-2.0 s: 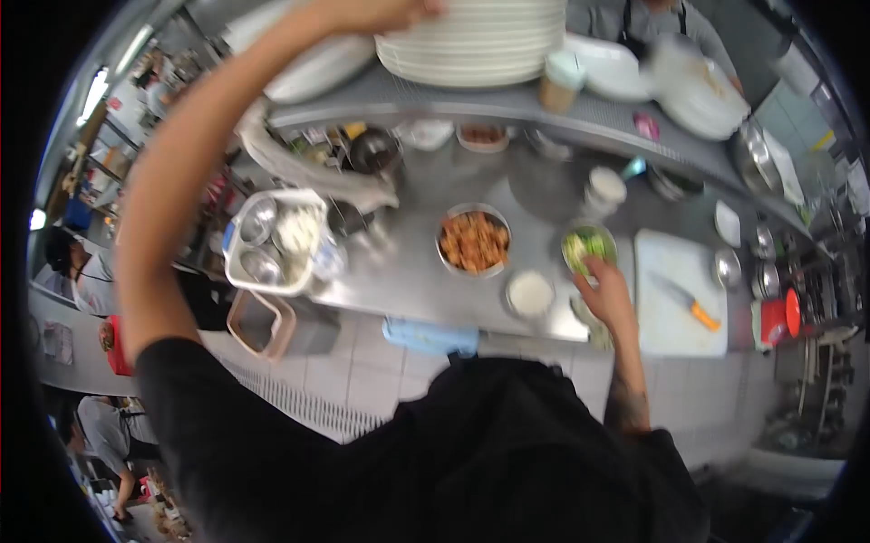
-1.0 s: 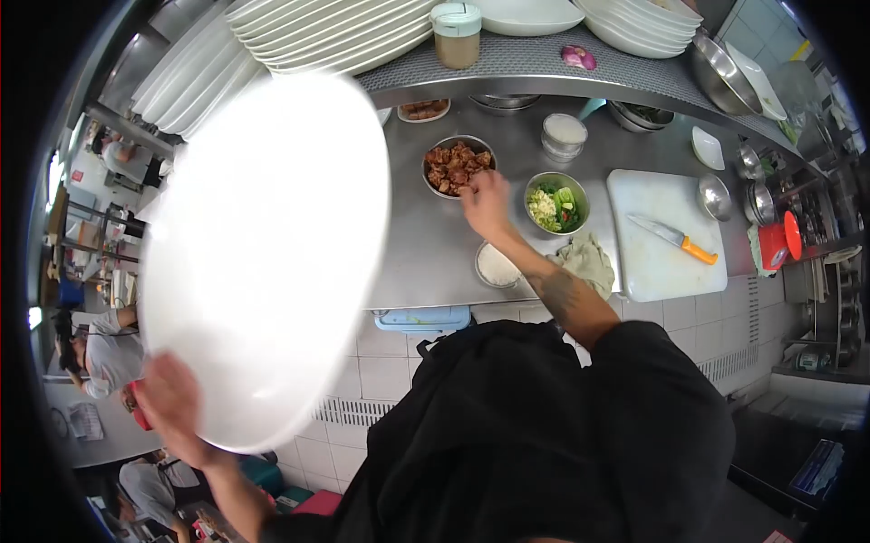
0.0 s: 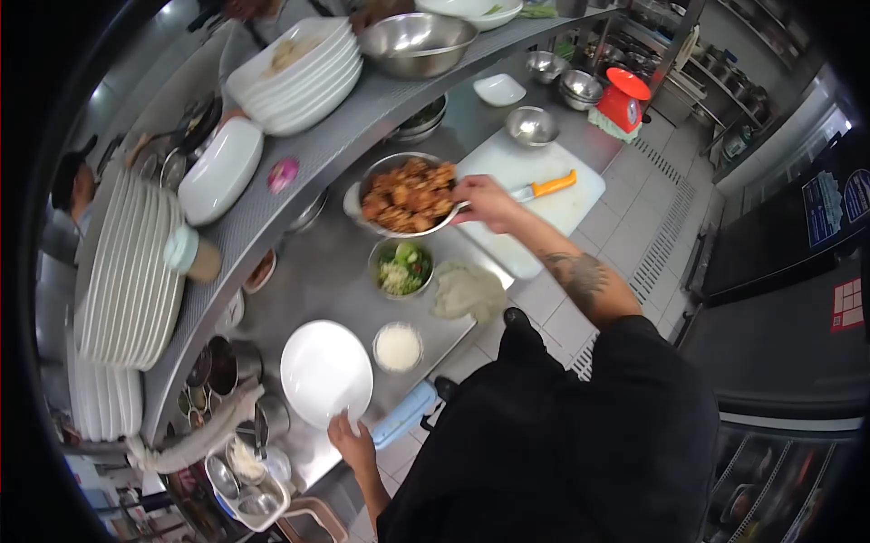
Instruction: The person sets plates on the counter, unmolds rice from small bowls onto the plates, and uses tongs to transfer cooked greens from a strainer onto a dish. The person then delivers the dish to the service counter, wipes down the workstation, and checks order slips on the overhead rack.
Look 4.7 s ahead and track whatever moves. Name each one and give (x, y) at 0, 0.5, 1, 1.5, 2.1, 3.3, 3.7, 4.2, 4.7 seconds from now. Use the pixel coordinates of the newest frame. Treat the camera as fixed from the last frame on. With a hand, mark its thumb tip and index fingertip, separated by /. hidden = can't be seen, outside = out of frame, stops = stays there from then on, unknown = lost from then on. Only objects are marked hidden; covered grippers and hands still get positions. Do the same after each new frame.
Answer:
steel bowl of fried meat: (406, 194) (554, 88) (544, 99) stops
small metal rice bowl: (397, 346) (397, 346) (397, 346) (397, 346) (398, 342) (324, 365) (323, 365) stops
small clear bowl: hidden hidden hidden hidden hidden (329, 366) (324, 361) (301, 408) (403, 384)
empty steel bowl: (531, 128) (531, 128) (531, 128) (563, 88) (579, 86) stops
left hand: (358, 425)/(346, 413) (450, 330)/(435, 320) (447, 314)/(406, 313) (469, 314)/(435, 314) (427, 341)/(380, 318) (354, 366)/(305, 373) (349, 365)/(304, 371) (315, 400)/(284, 420) (372, 399)/(391, 387)
right hand: (450, 193)/(453, 196) (572, 94)/(570, 95) (562, 112)/(559, 121) (587, 96)/(587, 100) (487, 244)/(489, 248) (328, 375)/(303, 353) (334, 375)/(309, 349) (302, 376)/(291, 351) (335, 381)/(301, 361)

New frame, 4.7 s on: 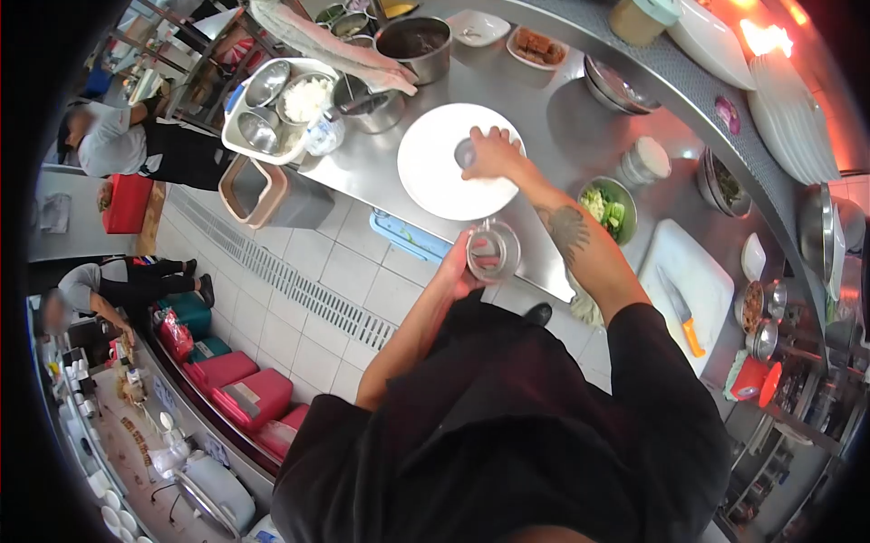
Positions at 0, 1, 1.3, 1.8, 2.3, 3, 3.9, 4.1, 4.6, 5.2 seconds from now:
steel bowl of chopped vegetables: (606, 212) (609, 212) (605, 213) (600, 211) (592, 166) stops
white round plate: hidden hidden hidden hidden hidden (626, 285) (611, 266) (586, 284) (466, 286) (369, 321)
small metal rice bowl: (472, 153) (526, 246) stops
small clear bowl: (491, 251) (523, 250) stops
small metal rice bowl: (650, 157) (650, 157) (650, 157) (650, 157) (647, 152) (666, 200) (668, 316) stops
left hand: (470, 227)/(486, 240) (505, 254)/(493, 244) (695, 171)/(709, 152) unknown
right hand: (470, 176)/(474, 131) (616, 245)/(622, 240) (618, 250)/(617, 255) (637, 236)/(624, 242) (658, 162)/(684, 154) (678, 233)/(704, 193) (705, 325)/(725, 307) (834, 311)/(846, 304) (828, 341)/(838, 310) (641, 299)/(644, 289)

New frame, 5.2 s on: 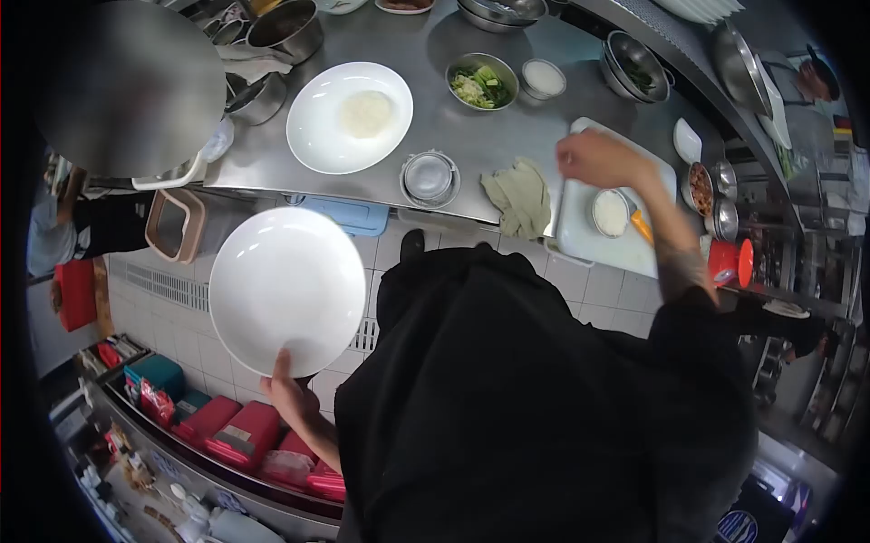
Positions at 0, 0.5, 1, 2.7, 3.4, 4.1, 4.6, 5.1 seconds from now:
white round plate: (288, 292) (327, 226) (567, 303) hidden hidden (589, 368) (418, 406) (374, 372)
olive green cloth: (518, 197) (565, 223) (571, 298) (536, 182) stops
pale green towel: hidden hidden hidden hidden hidden (631, 385) (829, 111) hidden
left hand: (281, 349)/(276, 339) (281, 277)/(279, 261) (527, 305)/(525, 294) unknown
right hand: (564, 175)/(565, 166) (586, 230)/(576, 214) (603, 347)/(609, 321) unknown

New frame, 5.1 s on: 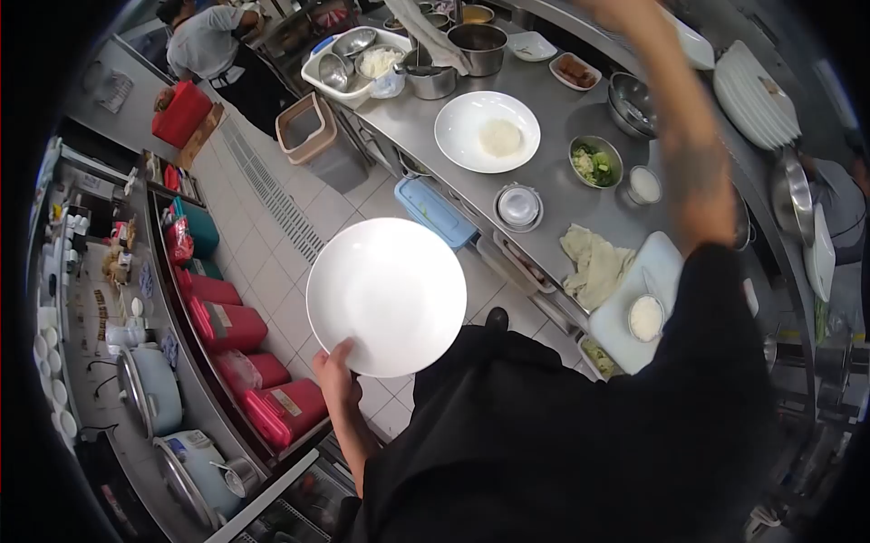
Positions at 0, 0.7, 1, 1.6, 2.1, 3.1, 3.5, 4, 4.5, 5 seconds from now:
white round plate: (386, 296) (484, 217) (539, 226) (545, 218) stops
small metal rice bowl: (518, 206) (631, 246) (673, 255) (674, 263) stops
small clear bowl: (518, 209) (629, 246) (671, 255) (674, 263) stops
small metal rice bowl: (646, 318) (646, 318) (646, 318) (624, 262) (536, 208) (552, 230) (554, 228) (545, 221) (548, 218) (605, 223)
small clear bowl: hidden hidden hidden (620, 265) (530, 209) (551, 231) (553, 229) (505, 185) (508, 189) (602, 223)
left hand: (346, 341)/(348, 333) (446, 193)/(453, 195) (504, 205)/(505, 210) (595, 228)/(599, 250) (549, 184)/(554, 198) (553, 248)/(577, 214) (550, 244)/(581, 211) (504, 151)/(515, 165) (506, 154)/(523, 176) (620, 185)/(635, 216)
right hand: outside (605, 240)/(649, 228) (663, 249)/(699, 246) (606, 267)/(655, 243) (601, 266)/(617, 247) (580, 239)/(586, 256) (556, 229)/(569, 243) (530, 235)/(551, 215) (538, 232)/(560, 209) (635, 228)/(643, 231)

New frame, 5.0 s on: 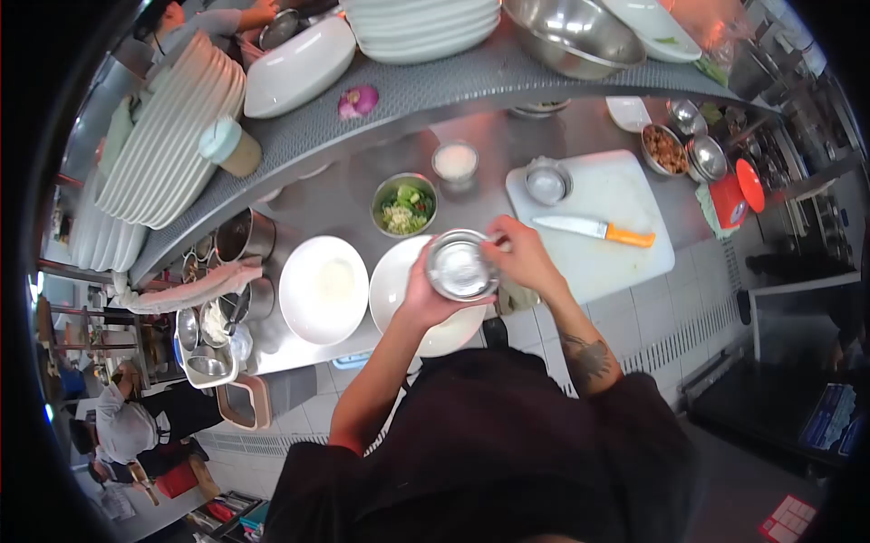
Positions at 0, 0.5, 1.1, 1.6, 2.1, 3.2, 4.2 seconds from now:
white round plate: hidden hidden (146, 108) (146, 108) (133, 115) (480, 331) (579, 273)
pale green towel: (116, 136) (116, 136) (116, 136) (128, 118) hidden hidden hidden
small metal rice bowl: (462, 266) (552, 174) stops
small clear bowl: (461, 269) (552, 176) stops
small metal rice bowl: (454, 163) (461, 158) (556, 269) (536, 305) (544, 337) (672, 290) (580, 279)
small clear bowl: hidden hidden (559, 271) (539, 307) (546, 339) (671, 291) (581, 280)
left hand: (432, 239)/(473, 238) (479, 172)/(453, 140) (77, 197)/(73, 166) (122, 146)/(115, 112) (88, 181)/(83, 159) (410, 401)/(409, 406) (554, 319)/(558, 293)
right hand: (484, 246)/(493, 235) (577, 168)/(585, 172) (595, 255)/(561, 243) (578, 303)/(549, 282) (583, 338)/(557, 313) (699, 294)/(676, 269) (575, 299)/(572, 268)

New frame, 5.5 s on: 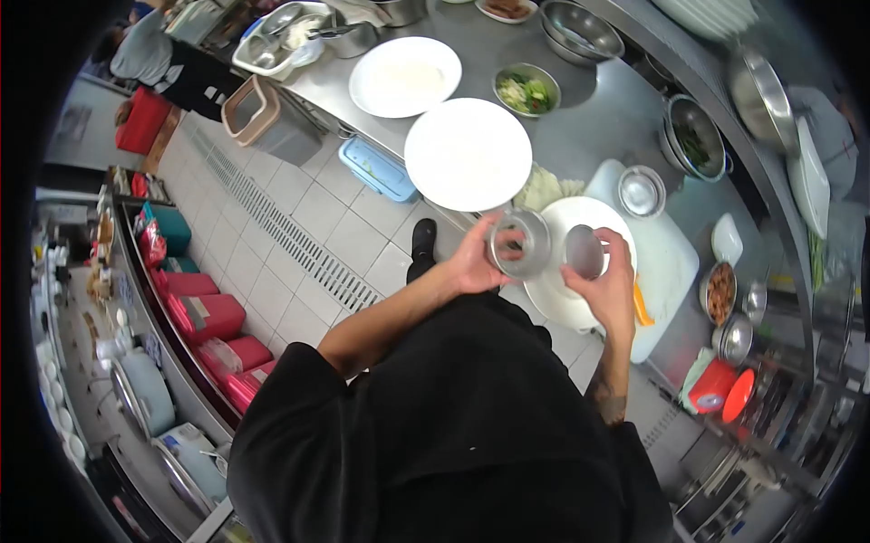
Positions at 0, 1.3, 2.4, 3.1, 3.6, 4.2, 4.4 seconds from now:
white round plate: (468, 153) (468, 153) (468, 153) (469, 155) (467, 165) (616, 179) (621, 182)
white round plate: (578, 263) (578, 263) (578, 263) (581, 264) (637, 305) (686, 291) (679, 283)
small metal rice bowl: (585, 251) (196, 368) hidden hidden hidden hidden hidden
small clear bowl: (518, 243) (199, 372) hidden hidden hidden hidden hidden
left hand: (494, 214)/(526, 237) (193, 393)/(199, 374) (258, 263)/(271, 264) (434, 168)/(441, 172) (419, 173)/(423, 170) (594, 162)/(586, 167) (603, 163)/(589, 174)
right hand: (568, 264)/(598, 232) (196, 367)/(195, 363) (393, 277)/(398, 277) (583, 322)/(586, 311) (612, 361)/(614, 352) (677, 338)/(676, 328) (675, 329)/(670, 321)

